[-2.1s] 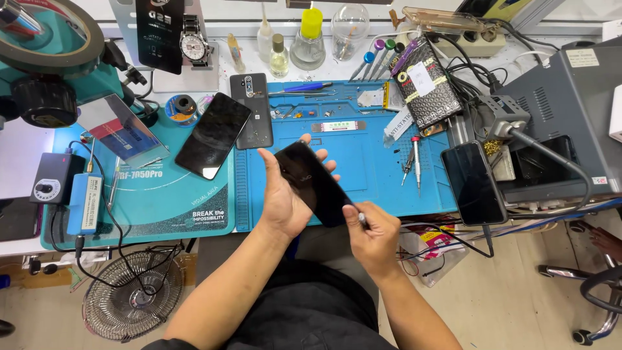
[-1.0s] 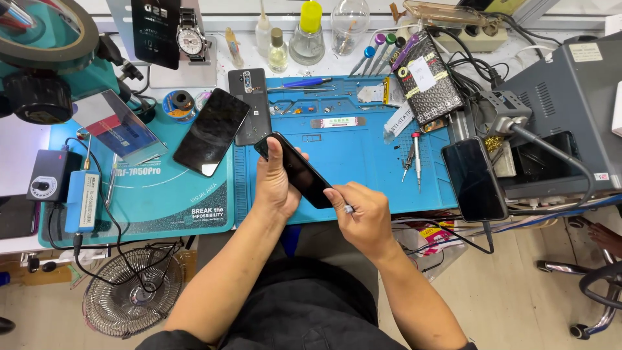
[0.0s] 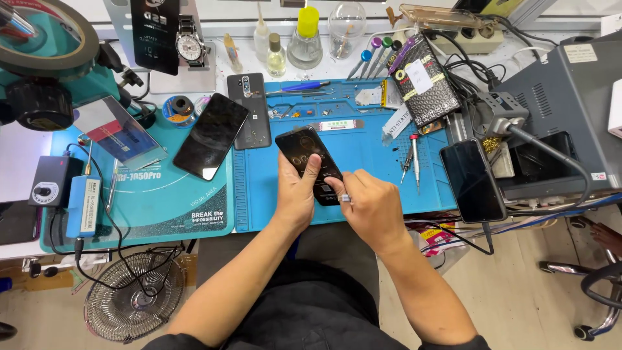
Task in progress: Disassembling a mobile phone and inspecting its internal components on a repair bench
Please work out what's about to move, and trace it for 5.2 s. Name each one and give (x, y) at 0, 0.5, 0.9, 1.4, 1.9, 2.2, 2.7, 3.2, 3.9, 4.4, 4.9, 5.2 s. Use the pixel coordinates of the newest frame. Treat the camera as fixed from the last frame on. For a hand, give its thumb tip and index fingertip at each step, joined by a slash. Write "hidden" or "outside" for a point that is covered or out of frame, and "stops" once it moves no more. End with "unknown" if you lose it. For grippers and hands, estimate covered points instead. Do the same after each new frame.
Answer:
black phone with OG Plus screen film: (311, 165) (325, 179) (334, 190) (329, 183) (328, 182) (330, 181) (311, 174) (332, 190) (345, 161) (305, 155) (319, 149) (322, 144)
light grey charging cable: (345, 198) (371, 196) (370, 178) (358, 166) (356, 153) (371, 147) (361, 221) (353, 282) (353, 282) hidden hidden hidden
left hand: (318, 154)/(304, 142) (296, 159)/(343, 160) (308, 164)/(358, 175) (308, 157)/(351, 170) (312, 156)/(347, 170) (319, 158)/(343, 166) (289, 148)/(331, 160) (323, 170)/(345, 178) (274, 130)/(320, 145) (316, 135)/(284, 118) (351, 148)/(287, 103) (358, 156)/(297, 103)
right hand: (329, 180)/(345, 184) (348, 172)/(355, 195) (352, 153)/(356, 157) (346, 144)/(348, 146) (331, 146)/(336, 135) (342, 142)/(349, 127) (369, 184)/(351, 173) (359, 163)/(360, 152) (371, 149)/(374, 155) (339, 205)/(343, 176) (349, 175)/(347, 156) (348, 174)/(350, 155)

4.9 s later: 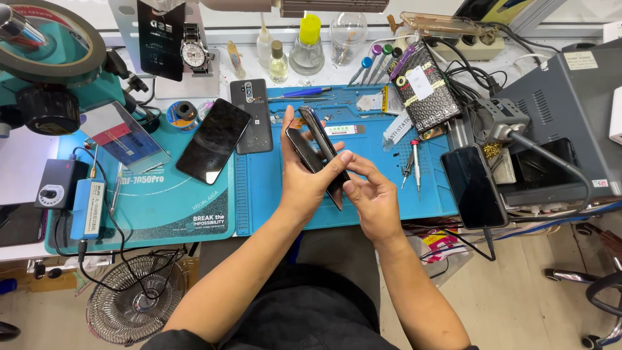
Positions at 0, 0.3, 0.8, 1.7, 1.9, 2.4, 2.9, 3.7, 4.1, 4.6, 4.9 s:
black phone with OG Plus screen film: (317, 156) (321, 151) (337, 153) (329, 172) (333, 173) (321, 163) (324, 174) (322, 175) (325, 174) (323, 178) (320, 172)
left hand: (348, 155)/(286, 110) (355, 163)/(295, 110) (352, 173)/(328, 125) (327, 164)/(351, 152) (334, 167)/(352, 151) (338, 155)/(291, 124) (320, 149)/(304, 137) (296, 142)/(292, 143) (304, 138)/(297, 135) (312, 144)/(298, 139) (299, 138)/(291, 140)
right hand: (347, 182)/(346, 163) (346, 181)/(348, 162) (363, 154)/(363, 142) (357, 152)/(354, 150) (364, 151)/(358, 150) (340, 161)/(336, 152) (334, 161)/(339, 160) (367, 163)/(346, 151) (363, 197)/(368, 172) (345, 179)/(345, 177) (341, 205)/(349, 167)

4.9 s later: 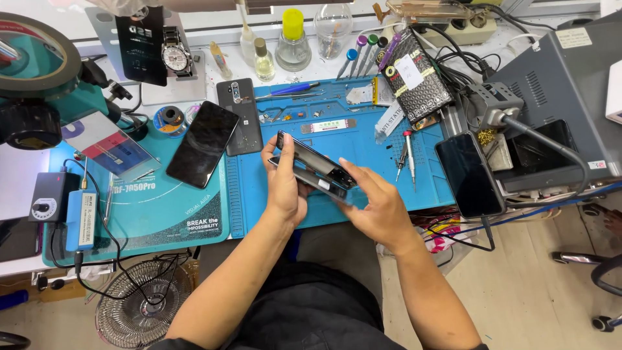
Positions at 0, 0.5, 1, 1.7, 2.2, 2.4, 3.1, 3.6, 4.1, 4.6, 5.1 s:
black phone with OG Plus screen film: (312, 167) (353, 199) (301, 166) (300, 166) (238, 161) (234, 150) (329, 159) (327, 159) (335, 160) (335, 154) (335, 155)
left hand: (287, 134)/(281, 137) (338, 203)/(342, 201) (312, 164)/(298, 137) (314, 162)/(291, 151) (244, 147)/(224, 145) (226, 145)/(208, 132) (313, 161)/(327, 154) (311, 158)/(326, 152) (320, 162)/(330, 156) (331, 152)/(335, 148) (325, 151)/(338, 146)
right hand: (335, 200)/(340, 161) (367, 173)/(410, 116) (321, 203)/(336, 148) (333, 187)/(333, 186) (313, 143)/(312, 142) (308, 144)/(308, 138) (365, 145)/(346, 150) (363, 148)/(350, 154) (365, 143)/(357, 150) (359, 142)/(353, 138) (364, 142)/(349, 144)

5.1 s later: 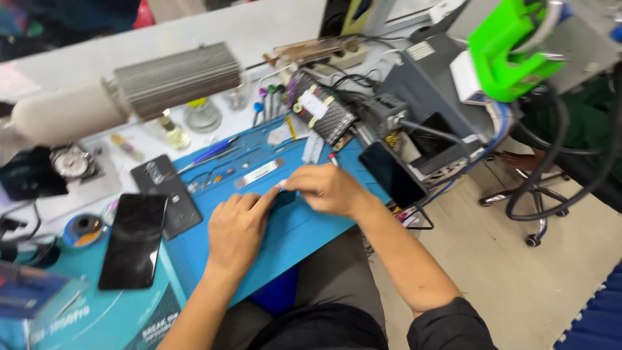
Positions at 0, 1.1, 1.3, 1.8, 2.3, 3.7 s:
black phone with OG Plus screen film: (275, 201) (265, 214) (261, 218) (259, 212) (267, 195) (267, 195)
left hand: (264, 202)/(274, 194) (264, 203)/(263, 189) (261, 202)/(255, 198) (255, 209)/(244, 211) (296, 233)/(293, 230) (608, 131)/(523, 177)
right hand: (296, 183)/(284, 189) (289, 208)/(286, 193) (285, 211)/(280, 202) (276, 212)/(266, 204) (387, 202)/(380, 192) outside

